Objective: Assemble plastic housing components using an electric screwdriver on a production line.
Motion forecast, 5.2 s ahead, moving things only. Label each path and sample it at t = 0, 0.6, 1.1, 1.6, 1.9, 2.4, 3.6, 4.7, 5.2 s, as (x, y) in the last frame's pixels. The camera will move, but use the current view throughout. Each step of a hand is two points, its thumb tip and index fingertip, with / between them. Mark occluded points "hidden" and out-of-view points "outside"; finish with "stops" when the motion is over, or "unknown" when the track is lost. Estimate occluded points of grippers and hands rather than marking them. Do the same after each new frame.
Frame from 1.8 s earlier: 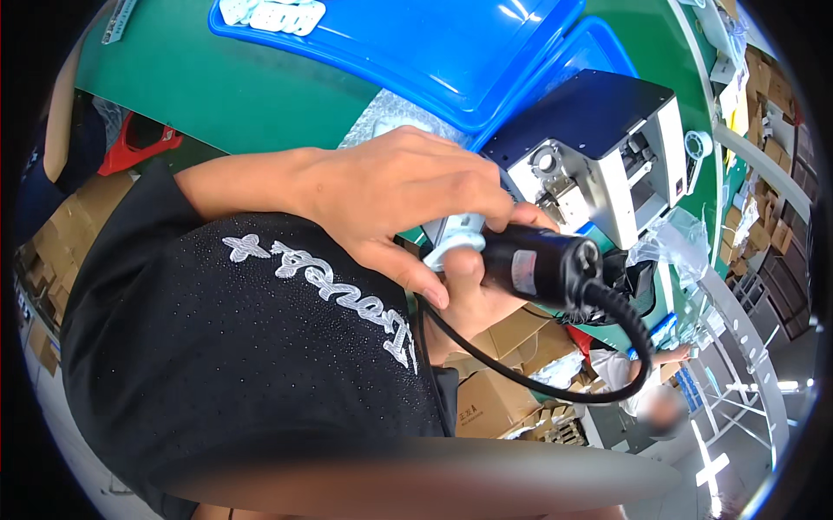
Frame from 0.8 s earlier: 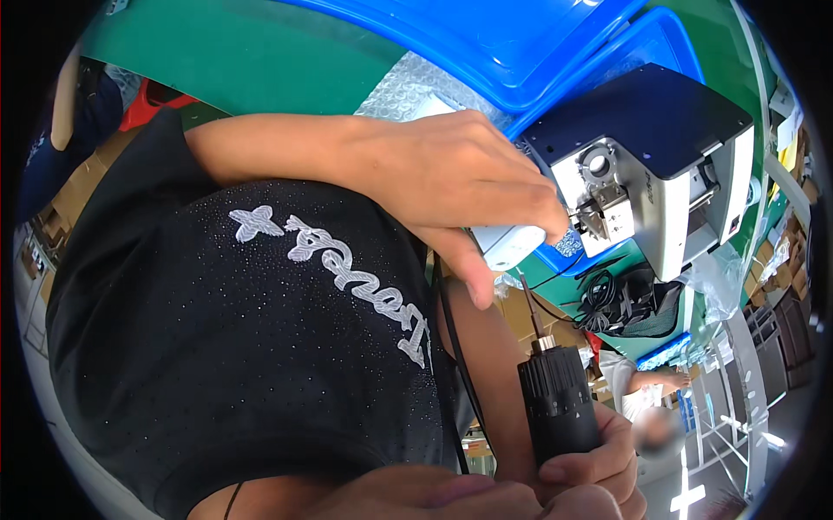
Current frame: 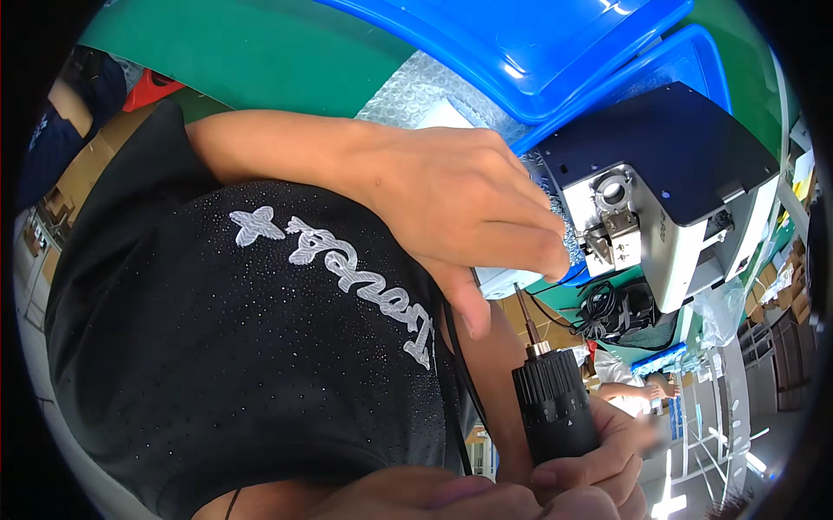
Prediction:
black electric screwdriver: (557, 413) (637, 401) (569, 429) (572, 412) (569, 399) hidden hidden (589, 449) (528, 428)
pale blue handheld fan housing: (495, 270) (505, 255) (504, 265) (507, 285) (521, 259) hidden hidden hidden hidden
pale blue handheld fan housing: hidden hidden hidden hidden hidden hidden hidden (457, 241) (471, 257)
right hand: (644, 441)/(592, 461) outside/(697, 404) outside outside outside unknown

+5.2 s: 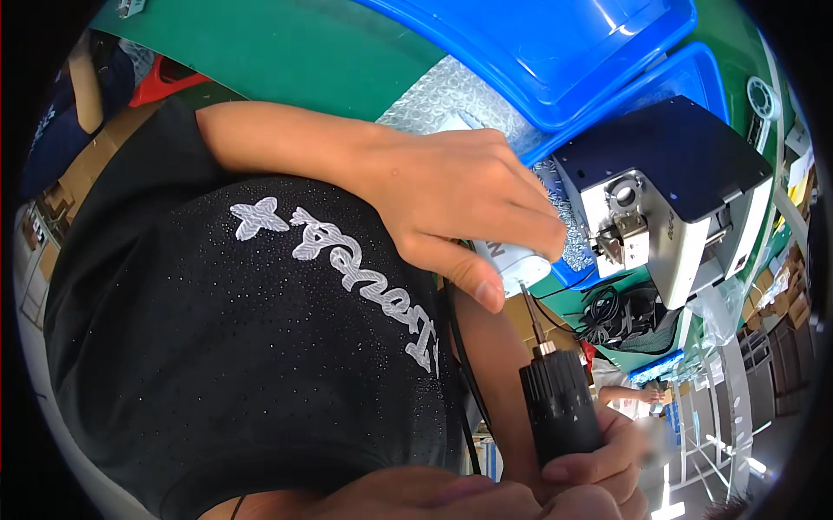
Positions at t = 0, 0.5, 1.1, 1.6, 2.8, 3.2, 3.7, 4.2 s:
black electric screwdriver: (562, 409) (562, 400) (634, 403) (596, 402) (623, 382) hidden outside outside
pale blue handheld fan housing: (501, 253) (500, 254) (530, 256) (526, 248) (526, 242) hidden hidden hidden
white plastic end cap: (526, 274) (526, 272) (553, 277) (549, 273) (547, 265) hidden hidden hidden
left hand: (475, 319)/(534, 250) (476, 322)/(533, 247) (511, 310)/(556, 248) (504, 306)/(557, 244) (493, 311)/(553, 243) unknown
right hand: (631, 454)/(612, 445) (643, 434)/(633, 440) outside/(667, 465) outside/(619, 505) outside unknown

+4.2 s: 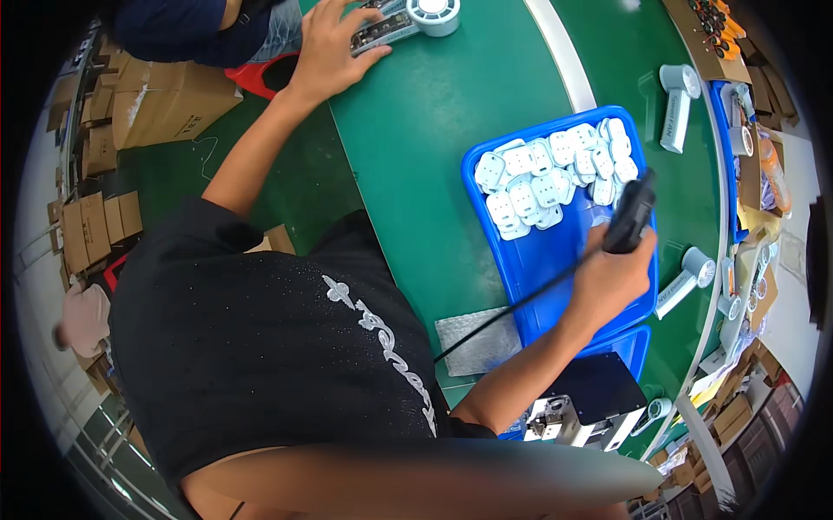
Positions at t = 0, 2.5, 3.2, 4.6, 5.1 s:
black electric screwdriver: (627, 221) (500, 482) (553, 480) (512, 480) (521, 470)
pale blue handheld fan housing: (404, 22) (486, 417) (486, 413) (485, 422) (495, 412)
left hand: (386, 47)/(380, 8) (475, 440)/(511, 416) stops
right hand: (606, 230)/(637, 224) outside outside/(547, 515) outside outside

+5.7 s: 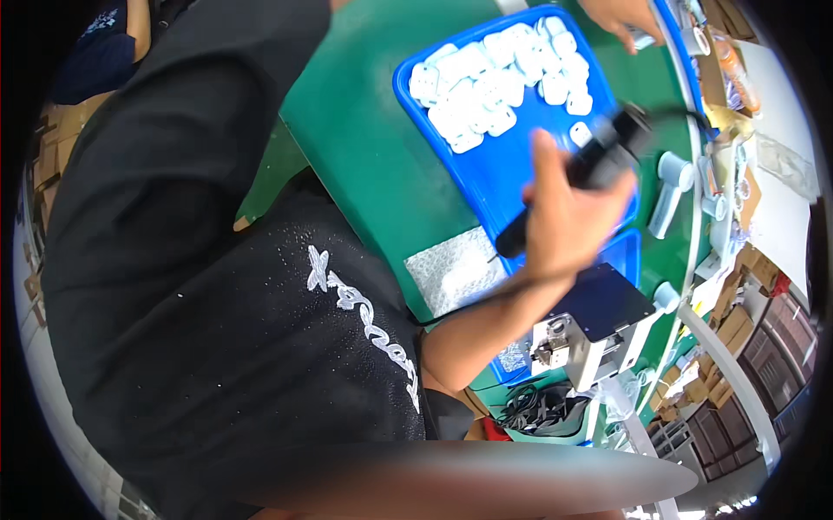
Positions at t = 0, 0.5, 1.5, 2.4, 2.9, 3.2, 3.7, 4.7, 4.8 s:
black electric screwdriver: (579, 175) (552, 102) (563, 322) (522, 445) (524, 447) (527, 449) (528, 439) (546, 436) (548, 436)
pale blue handheld fan housing: (638, 36) (658, 216) stops
pale blue handheld fan housing: hidden outside (519, 268) (491, 292) (481, 283) (480, 280) (471, 276) stops
white plastic end cap: hidden (511, 96) (520, 291) (505, 368) (499, 370) (501, 371) hidden hidden hidden
left hand: (629, 59)/(651, 52) outside (510, 341)/(576, 294) (521, 356)/(537, 352) (519, 359)/(535, 354) (521, 360)/(538, 354) (513, 358)/(531, 359) (516, 366)/(536, 355) (515, 368)/(535, 357)
right hand: (543, 141)/(590, 157) (513, 109)/(569, 103) (516, 294)/(556, 282) outside/(578, 500) outside/(569, 506) (582, 516)/(563, 509) (585, 502)/(568, 494) unknown

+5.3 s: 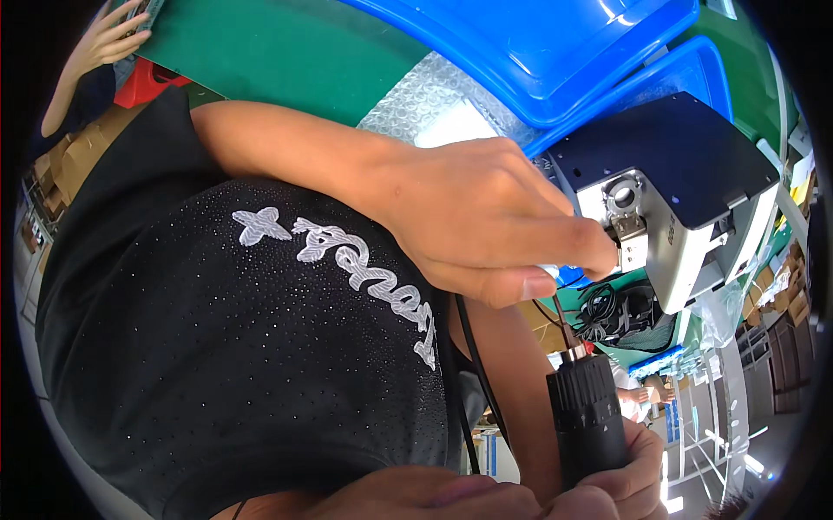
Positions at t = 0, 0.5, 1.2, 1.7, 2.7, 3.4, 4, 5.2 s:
black electric screwdriver: (588, 422) (597, 413) (746, 476) hidden (514, 427) (467, 469) (607, 432) (596, 424)
pale blue handheld fan housing: (458, 130) (463, 144) outside hidden hidden hidden hidden hidden
pale blue handheld fan housing: hidden hidden hidden outside (112, 174) (483, 314) (489, 242) (500, 256)
white plastic end cap: hidden hidden hidden hidden (427, 33) (493, 351) (515, 264) (524, 275)
left hand: (538, 279)/(587, 258) (531, 281)/(575, 274) unknown

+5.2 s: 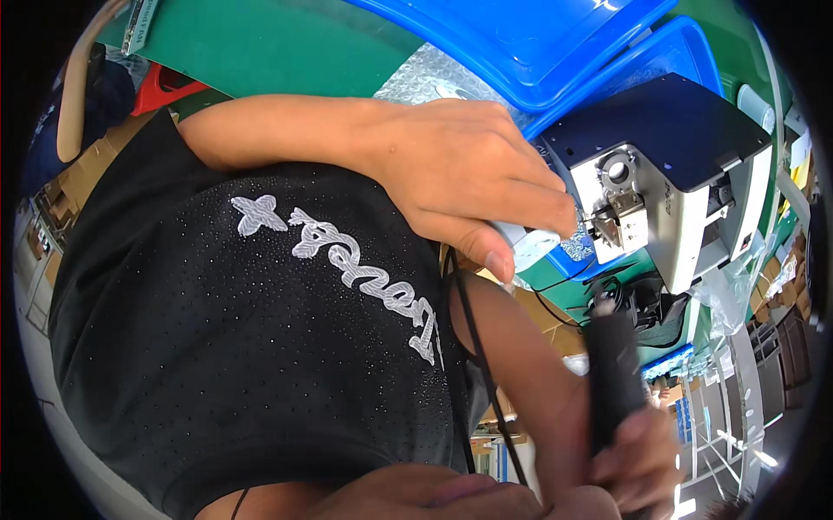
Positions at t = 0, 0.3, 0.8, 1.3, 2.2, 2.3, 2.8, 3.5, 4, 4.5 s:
black electric screwdriver: (617, 396) (628, 388) (566, 397) (558, 375) hidden hidden hidden (607, 333) (658, 426) (583, 445)
pale blue handheld fan housing: hidden hidden hidden hidden hidden hidden (141, 20) (461, 223) (509, 235) (512, 247)
white plastic end cap: hidden hidden hidden hidden hidden hidden hidden (477, 294) (533, 253) (538, 265)
right hand: outside/(689, 459) outside/(688, 420) outside/(604, 514) outside unknown

